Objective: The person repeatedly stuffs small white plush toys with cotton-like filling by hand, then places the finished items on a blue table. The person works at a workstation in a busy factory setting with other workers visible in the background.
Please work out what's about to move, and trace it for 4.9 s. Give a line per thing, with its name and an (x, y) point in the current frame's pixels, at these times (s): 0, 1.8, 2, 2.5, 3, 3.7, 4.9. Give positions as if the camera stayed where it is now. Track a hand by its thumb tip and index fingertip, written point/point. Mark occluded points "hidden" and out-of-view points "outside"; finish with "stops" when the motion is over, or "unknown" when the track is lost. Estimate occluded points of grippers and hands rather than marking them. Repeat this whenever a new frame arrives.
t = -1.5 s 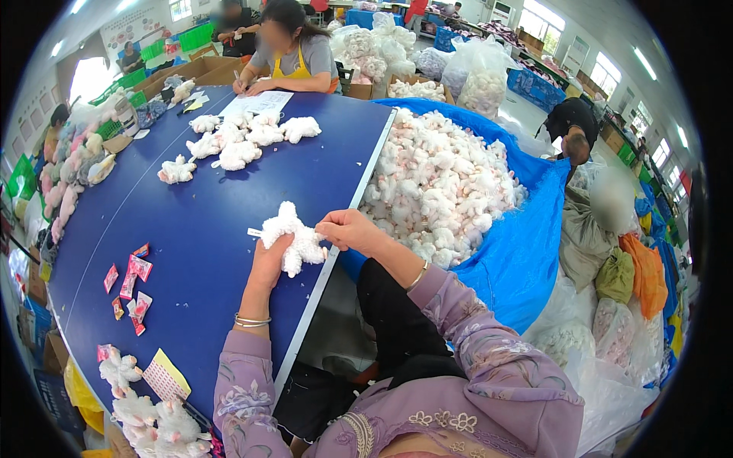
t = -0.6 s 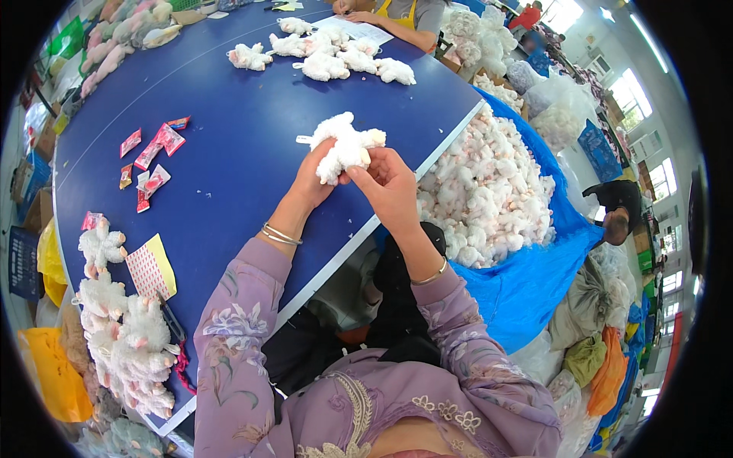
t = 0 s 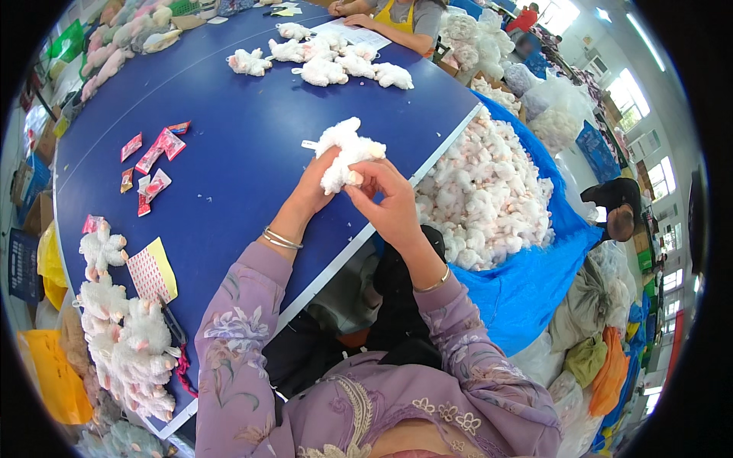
white plush lamb toy: (347, 152) (325, 122) (324, 135) (313, 130) (318, 132) (321, 135) (346, 143)
left hand: (335, 145)/(357, 143) (322, 132)/(361, 147) (330, 133)/(350, 151) (341, 142)/(342, 143) (347, 145)/(347, 142) (345, 147)/(346, 143) (359, 155)/(361, 151)
right hand: (354, 190)/(354, 173) (363, 137)/(364, 129) (349, 155)/(348, 148) (343, 159)/(347, 152) (358, 148)/(356, 148) (356, 159)/(355, 148) (384, 151)/(380, 160)

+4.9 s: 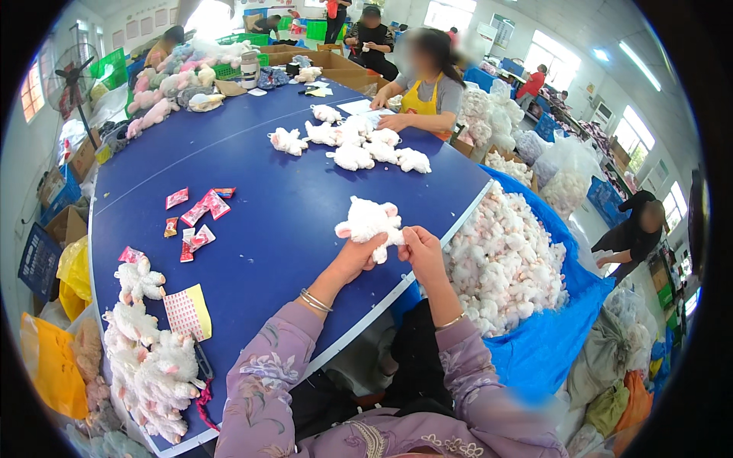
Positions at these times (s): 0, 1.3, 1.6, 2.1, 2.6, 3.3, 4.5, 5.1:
white plush lamb toy: (371, 223) (358, 223) (367, 229) (363, 221) (366, 229) (375, 233) (379, 254) hidden
left hand: (382, 234)/(384, 231) (373, 226)/(375, 228) (381, 233)/(381, 234) (379, 229)/(378, 230) (373, 229)/(374, 220) (377, 233)/(379, 234) (377, 244)/(380, 243) (393, 252)/(383, 265)
right hand: (403, 231)/(400, 239) (380, 255)/(382, 252) (394, 260)/(395, 257) (385, 238)/(382, 238) (380, 257)/(376, 263) (389, 265)/(388, 267) (397, 254)/(393, 262) (486, 215)/(469, 211)

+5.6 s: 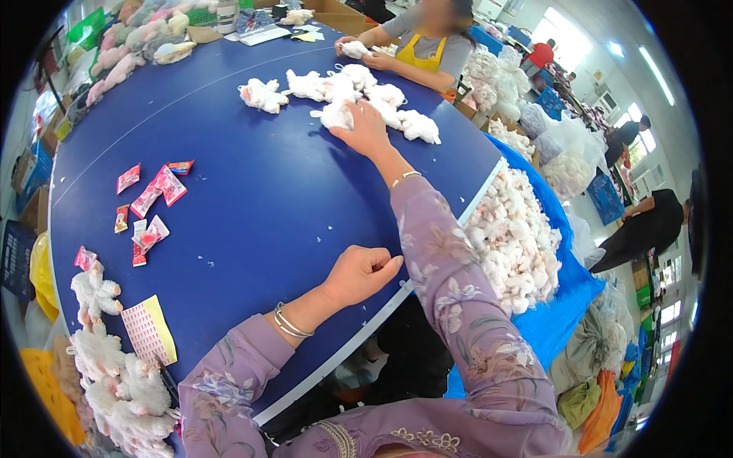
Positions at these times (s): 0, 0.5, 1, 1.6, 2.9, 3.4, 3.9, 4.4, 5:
white plush lamb toy: (338, 116) (340, 193) (335, 220) (339, 219) (338, 209) (342, 209) (356, 222) (352, 218) (361, 222)
left hand: (397, 258)/(377, 273) (351, 196)/(351, 187) (331, 203)/(340, 196) (341, 201)/(352, 205) (331, 194)/(339, 191) (340, 198)/(342, 190) (346, 203)/(349, 199) (345, 201)/(350, 196) (347, 202)/(356, 198)
right hand: (340, 131)/(349, 113) (355, 214)/(355, 187) (369, 230)/(370, 221) (368, 235)/(371, 225) (353, 240)/(358, 233) (359, 235)/(366, 228) (386, 255)/(390, 250) (377, 237)/(386, 230) (377, 242)/(393, 243)

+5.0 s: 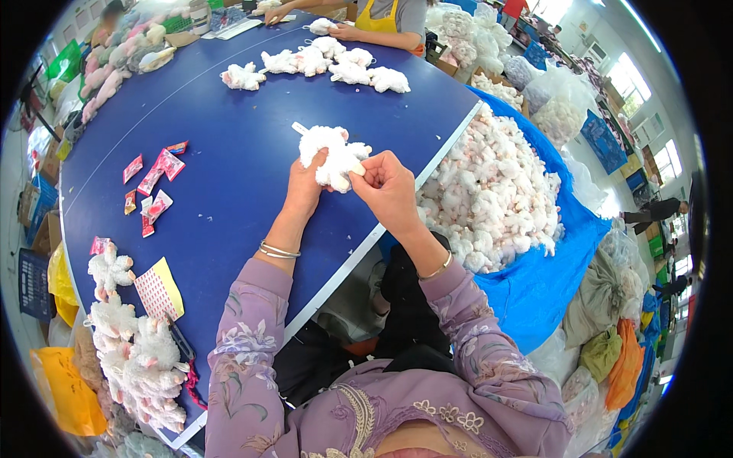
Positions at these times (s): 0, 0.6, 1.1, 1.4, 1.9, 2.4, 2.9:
white plush lamb toy: (388, 80) (388, 80) (386, 88) (369, 122) (348, 164) (351, 167) (356, 171)
left hand: (324, 147)/(334, 145) (349, 163)/(351, 169) (353, 173)/(354, 180) (355, 168)/(344, 150) (350, 167)/(352, 153) (352, 173)/(354, 154) (358, 174)/(357, 162)
right hand: (352, 174)/(367, 173) (489, 115)/(486, 109) (381, 102)/(386, 94) (388, 128)/(384, 117) (369, 179)/(375, 167) (382, 183)/(385, 172) (381, 188)/(393, 184)

